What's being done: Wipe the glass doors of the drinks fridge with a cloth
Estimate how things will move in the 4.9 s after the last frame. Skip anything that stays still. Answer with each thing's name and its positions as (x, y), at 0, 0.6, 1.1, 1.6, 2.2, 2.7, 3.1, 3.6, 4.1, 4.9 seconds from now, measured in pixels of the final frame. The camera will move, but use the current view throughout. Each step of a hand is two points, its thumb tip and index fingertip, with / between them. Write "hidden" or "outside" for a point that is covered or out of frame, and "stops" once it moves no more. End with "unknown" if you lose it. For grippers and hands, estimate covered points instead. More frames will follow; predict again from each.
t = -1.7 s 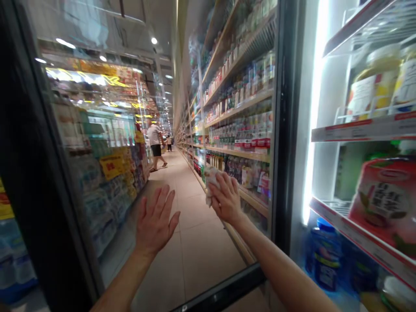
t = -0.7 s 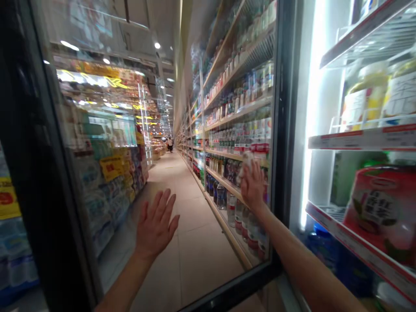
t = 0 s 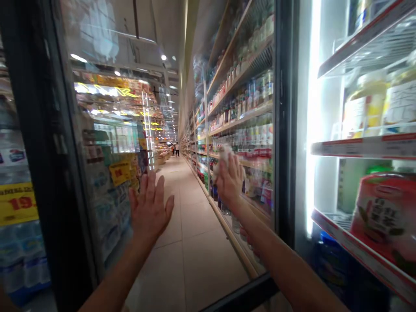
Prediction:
white cleaning cloth: (225, 158) (205, 166) (212, 160) (226, 155) (252, 154) (246, 162) (253, 161) (255, 159) (239, 159) (243, 160)
right hand: (221, 178)/(220, 162) (215, 176)/(208, 162) (218, 171)/(212, 158) (225, 170)/(222, 156) (236, 168)/(240, 153) (234, 177)/(238, 162) (239, 176)/(243, 161) (240, 174)/(244, 159) (227, 179)/(230, 163) (229, 178)/(230, 162)

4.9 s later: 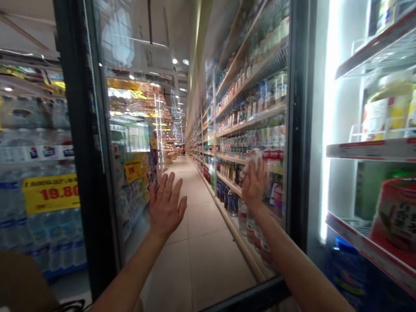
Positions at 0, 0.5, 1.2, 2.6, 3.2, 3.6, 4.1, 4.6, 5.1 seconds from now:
white cleaning cloth: (255, 160) (219, 170) (199, 167) (154, 186) (186, 193) (202, 173) (186, 141) (216, 158) (215, 187)
left hand: (183, 197)/(182, 179) (225, 186)/(225, 166) (202, 184)/(206, 166) (163, 219)/(168, 199) (188, 211)/(196, 192) (205, 207)/(214, 190) (201, 176)/(206, 156) (217, 179)/(224, 162) (207, 191)/(219, 176)

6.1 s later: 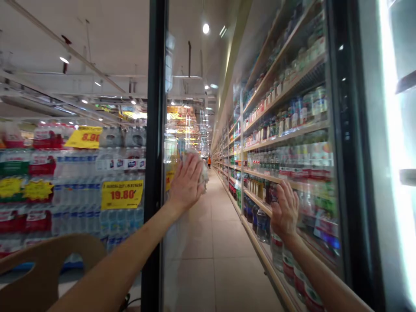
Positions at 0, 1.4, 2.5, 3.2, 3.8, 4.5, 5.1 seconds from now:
white cleaning cloth: (197, 168) (232, 194) (206, 220) (217, 193) (201, 189) (227, 179) (316, 173)
left hand: (207, 193)/(211, 172) (227, 207)/(235, 189) (203, 227)/(211, 209) (221, 208)/(215, 184) (197, 203)/(191, 181) (204, 191)/(196, 173) (203, 192)/(196, 173)
right hand: (275, 203)/(278, 186) (273, 202)/(275, 185) (271, 201)/(274, 184) (226, 191)/(225, 173) (201, 202)/(203, 182) (236, 190)/(232, 175) (285, 178)/(292, 162)

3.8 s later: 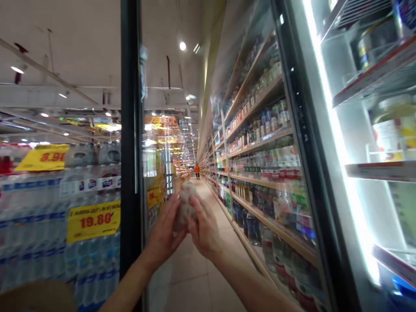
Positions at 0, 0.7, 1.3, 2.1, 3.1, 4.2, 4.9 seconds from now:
white cleaning cloth: (186, 204) (212, 189) (288, 176) (270, 173) (235, 152) hidden (218, 57)
left hand: (183, 219)/(175, 197) (190, 205)/(180, 187) (189, 206)/(181, 187) (191, 205)/(181, 186) (178, 204)/(172, 188) (155, 125)/(163, 121) (170, 95)/(164, 74)
right hand: (187, 218)/(187, 196) (221, 199)/(217, 185) (264, 182)/(268, 167) (264, 189)/(262, 175) (226, 170)/(223, 153) unknown

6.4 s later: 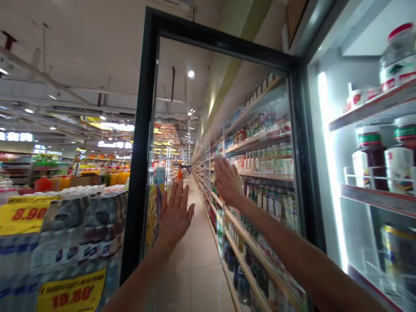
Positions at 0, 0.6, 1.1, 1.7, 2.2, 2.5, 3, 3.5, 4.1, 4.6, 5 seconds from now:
white cleaning cloth: (220, 166) (205, 192) (178, 156) (196, 205) (210, 197) (220, 205) (205, 173) (190, 154) (200, 180) (195, 155) (194, 157)
left hand: (192, 203)/(189, 185) (194, 201)/(192, 183) (187, 172)/(181, 152) (188, 204)/(200, 186) (204, 209)/(213, 191) (210, 203)/(219, 187) (204, 191)/(213, 177) (200, 177)/(202, 159) (195, 192)/(205, 177) (206, 179)/(207, 161) (204, 181)/(206, 163)
right hand: (226, 177)/(222, 162) (202, 206)/(199, 186) (229, 191)/(232, 175) (229, 193)/(229, 177) (231, 193)/(232, 176) stops

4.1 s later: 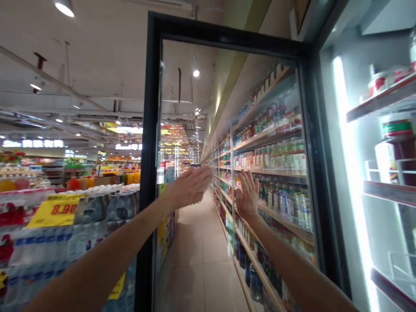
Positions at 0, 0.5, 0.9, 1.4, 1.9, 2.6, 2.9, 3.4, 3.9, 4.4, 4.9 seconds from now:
white cleaning cloth: (206, 177) (200, 153) (200, 154) (213, 175) (291, 166) (224, 179) (287, 179) (284, 182) (269, 187) (244, 194) (246, 195)
left hand: (202, 189)/(211, 174) (212, 176)/(213, 159) (210, 178)/(211, 160) (206, 192)/(205, 169) (189, 189)/(185, 170) (188, 189)/(184, 170) (189, 189)/(185, 169) (192, 208)/(186, 190) stops
right hand: (238, 189)/(238, 174) (240, 189)/(240, 174) (240, 190)/(241, 174) (210, 193)/(211, 174) (270, 170)/(272, 158) (232, 189)/(229, 176) (272, 186)/(274, 172) (268, 191)/(271, 177) (260, 204)/(261, 189) (246, 210)/(244, 196) (249, 213)/(247, 198)

